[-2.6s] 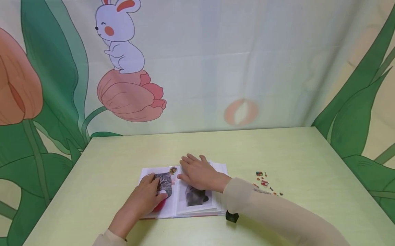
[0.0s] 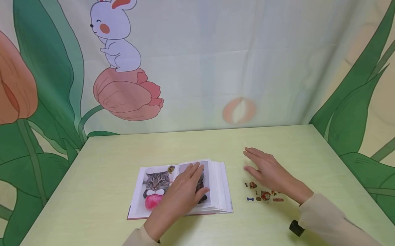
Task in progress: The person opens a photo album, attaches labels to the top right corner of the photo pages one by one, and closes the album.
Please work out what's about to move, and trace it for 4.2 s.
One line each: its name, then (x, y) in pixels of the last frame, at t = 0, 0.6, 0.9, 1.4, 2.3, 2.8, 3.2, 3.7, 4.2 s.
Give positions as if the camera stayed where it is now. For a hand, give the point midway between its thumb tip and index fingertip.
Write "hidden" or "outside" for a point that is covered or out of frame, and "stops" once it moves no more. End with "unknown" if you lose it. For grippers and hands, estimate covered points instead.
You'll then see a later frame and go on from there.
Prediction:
left hand: (201, 171) (213, 172) (220, 173) (229, 175) (240, 178) (242, 179) (241, 181) stops
right hand: (235, 156) (246, 159) (251, 161) (254, 164) (253, 171) (253, 177) stops

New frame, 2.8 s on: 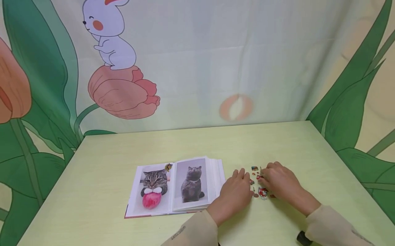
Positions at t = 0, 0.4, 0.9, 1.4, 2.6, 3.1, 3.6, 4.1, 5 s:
small red cartoon sticker: (259, 178) (259, 177) (259, 178) (259, 178) (260, 176) (261, 174) (263, 175) (263, 175) (262, 169)
left hand: (240, 177) (238, 179) (239, 181) (238, 181) (238, 180) (238, 180) (239, 180) (238, 180) (229, 172)
right hand: (250, 174) (250, 175) (249, 175) (250, 173) (251, 170) (252, 169) (254, 170) (254, 170) (253, 166)

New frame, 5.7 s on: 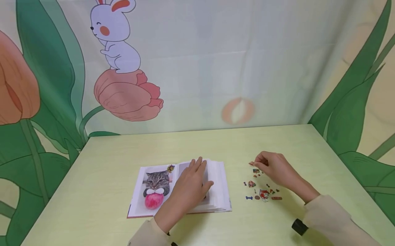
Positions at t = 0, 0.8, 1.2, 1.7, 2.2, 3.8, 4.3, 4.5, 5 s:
small red cartoon sticker: (252, 163) (231, 162) (223, 161) (217, 159) (211, 156) (205, 161) stops
left hand: (203, 166) (192, 170) (192, 172) stops
right hand: (245, 161) (227, 160) (219, 158) (213, 156) (207, 153) (200, 156) stops

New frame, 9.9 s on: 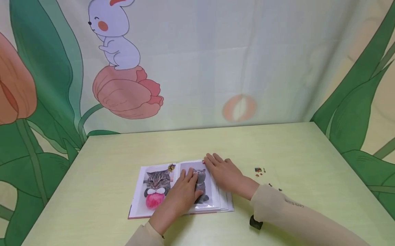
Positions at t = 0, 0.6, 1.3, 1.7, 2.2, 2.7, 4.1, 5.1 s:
left hand: (195, 175) (195, 175) (196, 173) (196, 173) (196, 173) (199, 175) (207, 184) (207, 178)
right hand: (203, 162) (200, 163) (203, 157) (207, 154) (210, 153) (211, 156) (210, 163) (209, 164)

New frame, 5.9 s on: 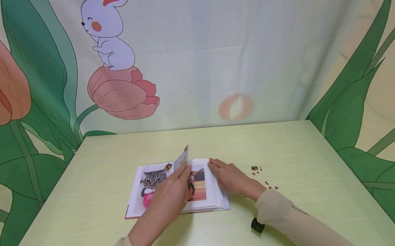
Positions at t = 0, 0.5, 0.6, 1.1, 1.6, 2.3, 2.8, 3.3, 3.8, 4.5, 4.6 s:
left hand: (185, 169) (168, 165) (165, 166) (153, 170) (149, 179) (149, 185) (151, 188) (152, 188) (153, 187) (165, 173) (168, 172)
right hand: (206, 165) (206, 165) (206, 164) (206, 164) (205, 164) (203, 164) (202, 165) (202, 165) (203, 164) (221, 156) (224, 155)

